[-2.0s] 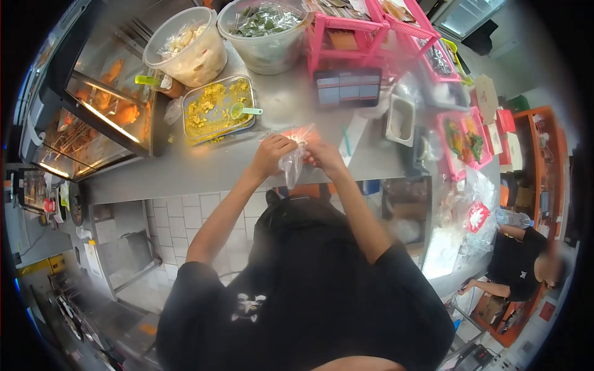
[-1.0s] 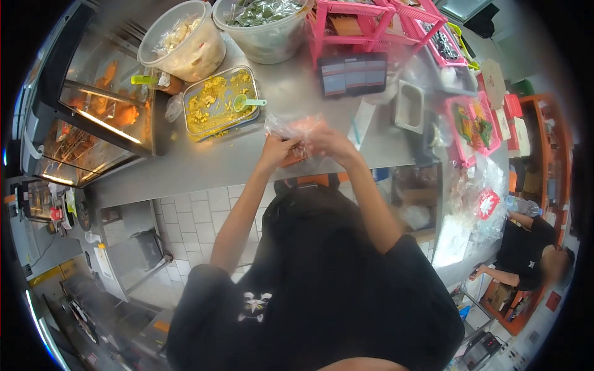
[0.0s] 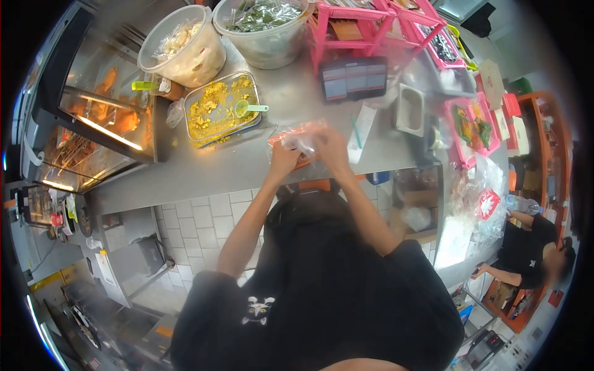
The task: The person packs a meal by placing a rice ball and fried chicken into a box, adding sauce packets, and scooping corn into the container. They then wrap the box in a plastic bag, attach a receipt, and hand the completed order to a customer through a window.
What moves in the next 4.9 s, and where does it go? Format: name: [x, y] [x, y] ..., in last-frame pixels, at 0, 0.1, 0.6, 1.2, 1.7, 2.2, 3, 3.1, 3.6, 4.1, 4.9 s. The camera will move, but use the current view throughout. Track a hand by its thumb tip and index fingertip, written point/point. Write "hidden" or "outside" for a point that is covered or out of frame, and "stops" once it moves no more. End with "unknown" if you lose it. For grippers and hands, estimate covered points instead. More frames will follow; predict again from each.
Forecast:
orange meal box in clear plastic bag: [299, 145] [301, 144] [302, 142] [302, 142] [302, 142] [302, 142] [302, 142] [302, 142] [302, 142] [301, 142] [327, 139]
white paper receipt: [362, 132] [362, 132] [361, 137] [420, 119] [384, 179] [366, 174] [308, 154] [304, 154] [306, 151] [307, 151] [338, 142]
left hand: [304, 142]/[304, 141] [305, 145]/[305, 142] [333, 172]/[326, 172] [392, 112]/[391, 106] [373, 175]/[373, 170] [369, 160]/[370, 161] [270, 163]/[268, 165] [272, 161]/[273, 164] [273, 159]/[279, 158] [272, 159]/[278, 157] [315, 172]/[318, 172]
right hand: [316, 136]/[317, 134] [321, 133]/[324, 132] [367, 110]/[375, 113] [425, 133]/[428, 131] [441, 160]/[437, 161] [409, 166]/[410, 168] [349, 140]/[353, 140] [338, 140]/[341, 139] [346, 120]/[351, 111] [346, 111]/[361, 91] [438, 156]/[437, 156]

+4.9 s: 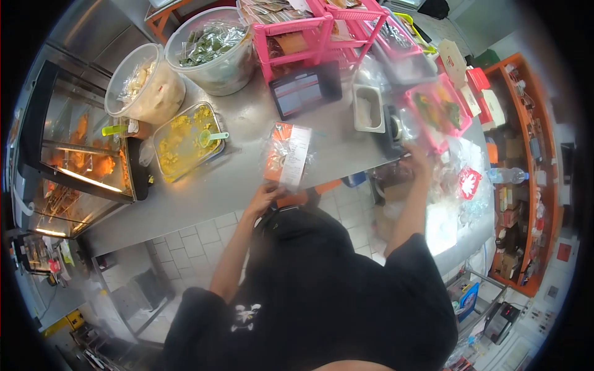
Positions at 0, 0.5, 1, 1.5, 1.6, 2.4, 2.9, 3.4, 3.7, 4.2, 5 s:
orange meal box in clear plastic bag: [287, 155] [288, 155] [290, 154] [284, 156] [281, 156] [415, 218] [452, 253] hidden hidden hidden hidden
left hand: [283, 188]/[286, 187] [283, 189]/[286, 188] [282, 186]/[285, 185] [280, 187]/[284, 187] [277, 193]/[282, 192] [273, 247]/[274, 247] [279, 253]/[278, 255] [267, 263]/[269, 261] [231, 286]/[233, 283] [164, 250]/[168, 249] [160, 223]/[159, 220]
right hand: [405, 148]/[405, 148] [336, 171]/[339, 175] [303, 167]/[315, 174] [291, 165]/[301, 172] [290, 158]/[304, 158] [447, 223]/[440, 215] [473, 246]/[469, 247] [311, 221]/[307, 215] [224, 252]/[223, 247] [175, 244]/[176, 243] [161, 224]/[167, 216]

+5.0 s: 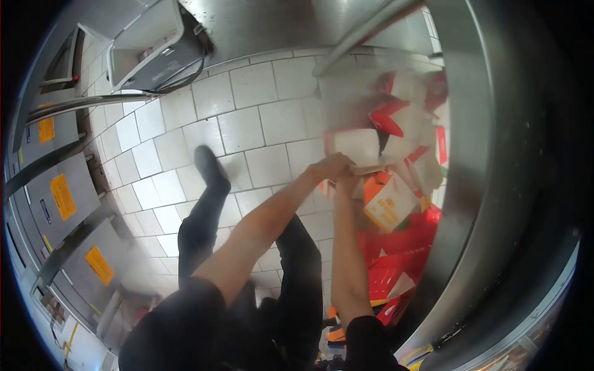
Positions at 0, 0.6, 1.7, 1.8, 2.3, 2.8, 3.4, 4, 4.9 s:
cream and red paper meal box: [356, 154] [185, 174] [144, 260] [147, 287] [175, 328] [122, 286] [96, 233] [58, 227] hidden
gray cooler with white lid: [158, 51] [158, 51] [163, 170] [161, 196] hidden hidden hidden hidden hidden
left hand: [349, 177]/[353, 169] [182, 196]/[190, 190] [151, 288]/[157, 282] [155, 310]/[159, 303] [182, 340]/[184, 334] [131, 301]/[132, 295] [97, 261]/[101, 258] [56, 246]/[64, 241] unknown
right hand: [342, 165]/[349, 166] [213, 94]/[218, 72] [192, 194]/[189, 172] [195, 219]/[188, 198] unknown

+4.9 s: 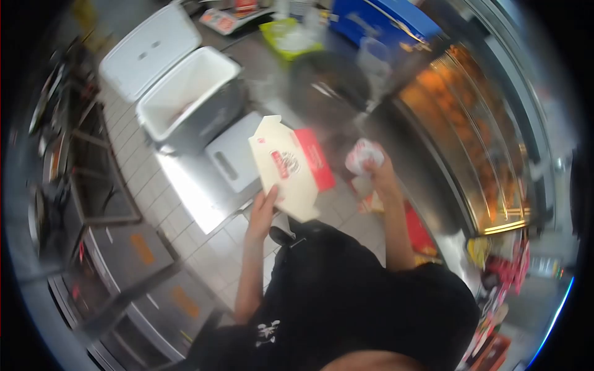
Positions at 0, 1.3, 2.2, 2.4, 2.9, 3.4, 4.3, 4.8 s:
cream and red paper meal box: [290, 169] [409, 156] stops
paper-wrapped rice ball: [365, 157] [403, 153] stops
fried chicken piece: hidden hidden hidden hidden hidden [476, 162] [458, 182] [460, 192]
sliding glass warmer door: hidden [484, 181] [485, 185] [485, 188] [462, 151] [443, 110] [429, 105] [429, 105]
left hand: [274, 188]/[281, 185] [290, 105]/[288, 100] [321, 99]/[314, 100] [385, 132]/[378, 128] [491, 227]/[499, 220] [483, 171]/[486, 162] [463, 185]/[465, 178] [466, 191]/[469, 185]
right hand: [363, 164]/[366, 146] [403, 152]/[410, 153] [487, 206]/[487, 219] [485, 206]/[483, 220] [468, 179]/[480, 193] [448, 180]/[462, 177] [442, 243]/[442, 239] [439, 226]/[439, 222]

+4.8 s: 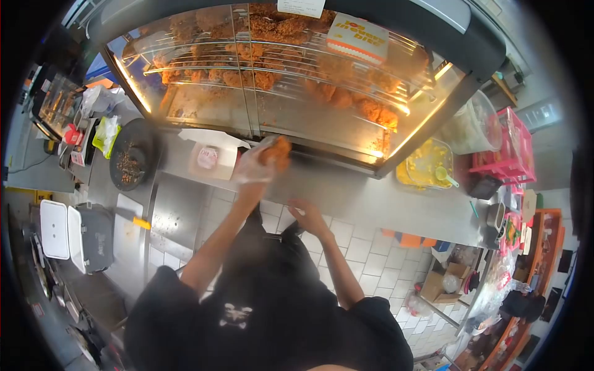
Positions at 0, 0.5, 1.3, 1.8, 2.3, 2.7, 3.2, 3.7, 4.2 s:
fried chicken piece: [277, 153] [256, 153] [222, 160] stops
sliding glass warmer door: [204, 83] [204, 83] [204, 83] [204, 83] [204, 83] [241, 80] [301, 89] [337, 99] [327, 110]
left hand: [267, 152]/[264, 142] [246, 157]/[243, 154] [182, 182]/[181, 176] [166, 202]/[159, 184] [142, 184]/[147, 179] [166, 115]/[151, 107] [193, 120]/[175, 103] [180, 97]/[173, 93] [190, 150]/[194, 147]
right hand: [291, 209]/[290, 202] [309, 230]/[309, 225] [269, 221]/[274, 200] [149, 161]/[150, 156] [158, 147]/[165, 136] [197, 110]/[228, 100] [256, 108]/[293, 107] [314, 114]/[350, 123] [329, 155]/[343, 152]

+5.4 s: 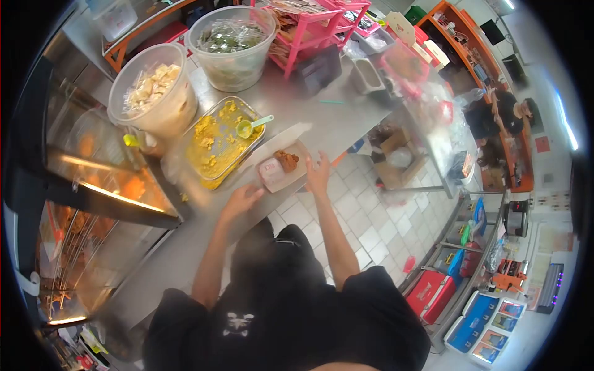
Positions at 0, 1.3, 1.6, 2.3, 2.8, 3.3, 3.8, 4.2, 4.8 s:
small clear packet of greens: hidden hidden [208, 46] [278, 159] [282, 152] stops
green plastic scoop: [250, 126] [250, 126] [250, 126] [250, 126] [250, 126] [246, 128] [236, 111] [233, 116] [214, 110]
metal tray of corn: [224, 139] [224, 139] [224, 139] [224, 139] [224, 139] [224, 139] [220, 142] [221, 139] [206, 142]
left hand: [260, 194]/[258, 187] [205, 67]/[202, 64] [214, 43]/[209, 41] [287, 158]/[276, 150] [317, 161]/[313, 173] [256, 202]/[260, 206] [191, 176]/[188, 186] [197, 169]/[196, 178] [187, 185]/[187, 194]
right hand: [307, 161]/[317, 154] [351, 157]/[349, 159] [352, 114]/[350, 118] [400, 75]/[397, 76] [350, 88]/[347, 97] [254, 126]/[251, 121] [241, 105]/[246, 104] [240, 109]/[245, 111] [222, 101]/[227, 102]

